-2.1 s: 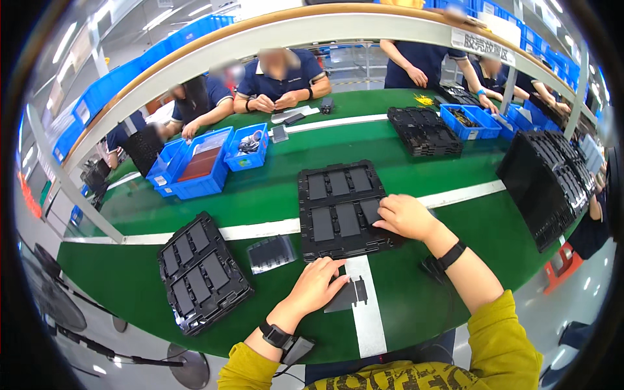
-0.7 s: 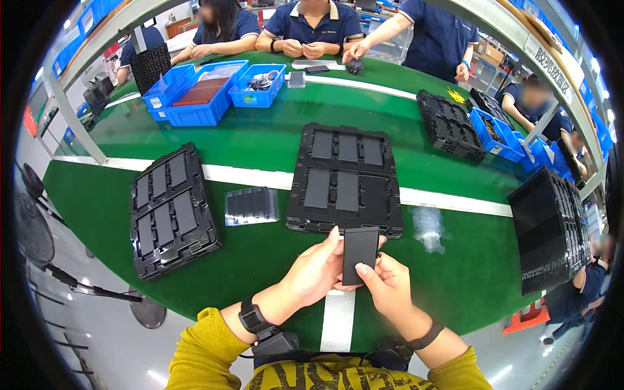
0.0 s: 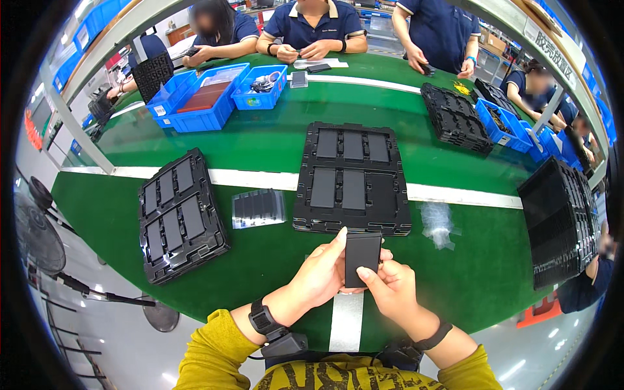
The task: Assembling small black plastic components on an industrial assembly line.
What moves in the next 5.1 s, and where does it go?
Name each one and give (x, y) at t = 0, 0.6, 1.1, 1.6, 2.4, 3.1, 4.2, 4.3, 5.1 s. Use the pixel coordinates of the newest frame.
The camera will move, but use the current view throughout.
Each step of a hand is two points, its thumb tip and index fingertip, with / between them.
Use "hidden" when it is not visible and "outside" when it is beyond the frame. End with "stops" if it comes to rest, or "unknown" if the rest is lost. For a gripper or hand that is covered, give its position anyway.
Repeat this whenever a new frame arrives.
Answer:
black rectangular battery: (363, 259) (354, 269) (354, 264) (350, 262) (358, 261) (365, 253) (379, 256) (383, 260) (379, 281)
left hand: (341, 227)/(377, 237) (329, 246)/(382, 244) (337, 217)/(371, 225) (351, 228)/(365, 237) (339, 221)/(375, 224) (354, 245)/(357, 241) (324, 312)/(343, 281) (325, 313)/(344, 280) (322, 319)/(345, 290)
right hand: (361, 271)/(356, 271) (354, 283)/(348, 274) (355, 276)/(352, 276) (351, 272)/(351, 276) (359, 269)/(357, 273) (383, 267)/(355, 256) (387, 275)/(378, 256) (389, 278)/(380, 259) (391, 295)/(379, 280)

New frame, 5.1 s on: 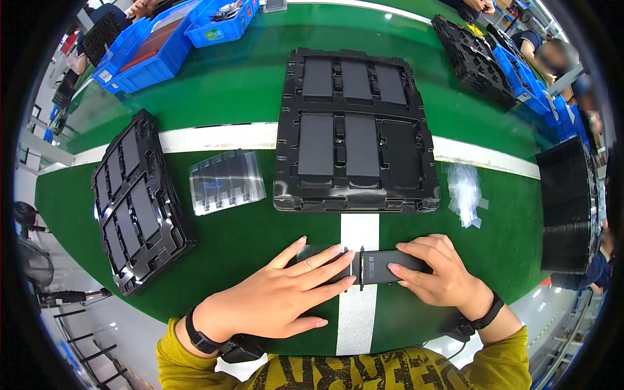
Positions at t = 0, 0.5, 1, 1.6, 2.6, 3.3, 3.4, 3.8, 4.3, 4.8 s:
black rectangular battery: (392, 266) (392, 266) (392, 266) (392, 266) (388, 256) (366, 241) (360, 233) (380, 259) (370, 263) (374, 275)
black adhesive tape strip: (360, 268) (360, 268) (360, 268) (360, 268) (358, 263) (375, 197) (368, 191) (401, 233) (396, 239) (396, 252)

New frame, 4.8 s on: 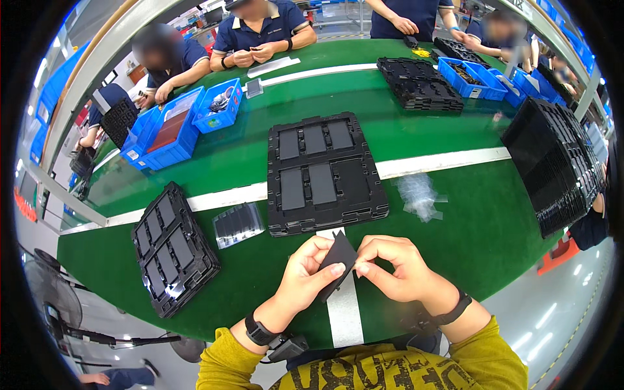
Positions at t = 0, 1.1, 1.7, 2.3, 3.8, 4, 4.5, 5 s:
black adhesive tape strip: (347, 243) (335, 243) (334, 246) (335, 246) (329, 235) (332, 244) (329, 247) (335, 246)
left hand: (340, 267)/(338, 249) (333, 258)/(325, 246) (337, 261)/(323, 251) (338, 266)/(318, 258) (323, 255)/(303, 222) (336, 264)/(333, 236) (335, 263)/(339, 241) (344, 273)/(352, 241)
right hand: (359, 266)/(362, 269) (367, 259)/(363, 252) (352, 270)/(348, 253) (341, 275)/(342, 254) (360, 245)/(340, 251) (347, 263)/(340, 257) (342, 269)/(336, 266) (345, 267)/(333, 260)

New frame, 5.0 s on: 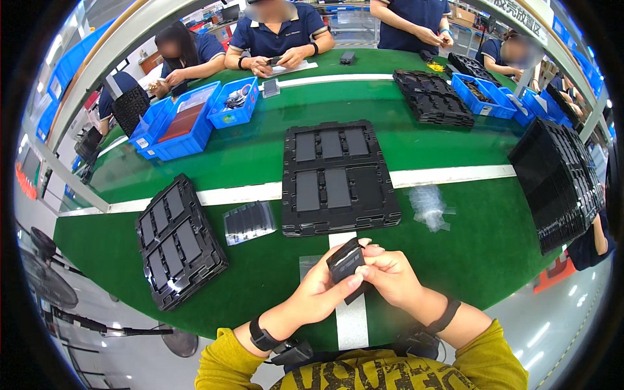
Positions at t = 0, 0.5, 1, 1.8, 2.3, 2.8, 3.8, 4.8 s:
black rectangular battery: (348, 270) (355, 262) (357, 265) (354, 262) (345, 269) (345, 278) (360, 280) (352, 281)
black adhesive tape strip: (342, 251) (357, 257) (359, 261) (356, 258) (344, 265) (343, 269) (359, 277) (364, 271)
left hand: (358, 276)/(367, 245) (357, 270)/(369, 241) (359, 273)/(373, 242) (350, 267)/(364, 234) (354, 279)/(367, 244) (350, 280)/(364, 251) (360, 291)/(371, 256) (363, 283)/(365, 273)
right hand: (357, 271)/(346, 264) (373, 258)/(379, 255) (375, 261)/(381, 262) (365, 268)/(368, 267) (361, 277)/(369, 269) (356, 285)/(352, 269) (359, 289)/(361, 285) (371, 266)/(378, 269)

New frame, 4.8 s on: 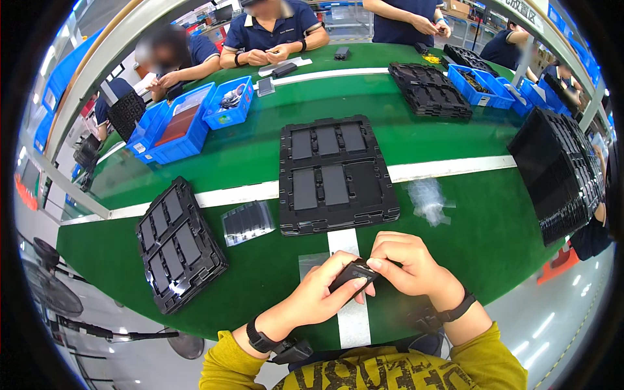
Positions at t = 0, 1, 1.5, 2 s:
left hand: (362, 280)/(365, 271) (360, 280)/(364, 272) (359, 276)/(366, 267) (361, 281)/(368, 239)
right hand: (371, 263)/(378, 266) (374, 259)/(379, 265) (376, 260)/(380, 261) (363, 279)/(366, 273)

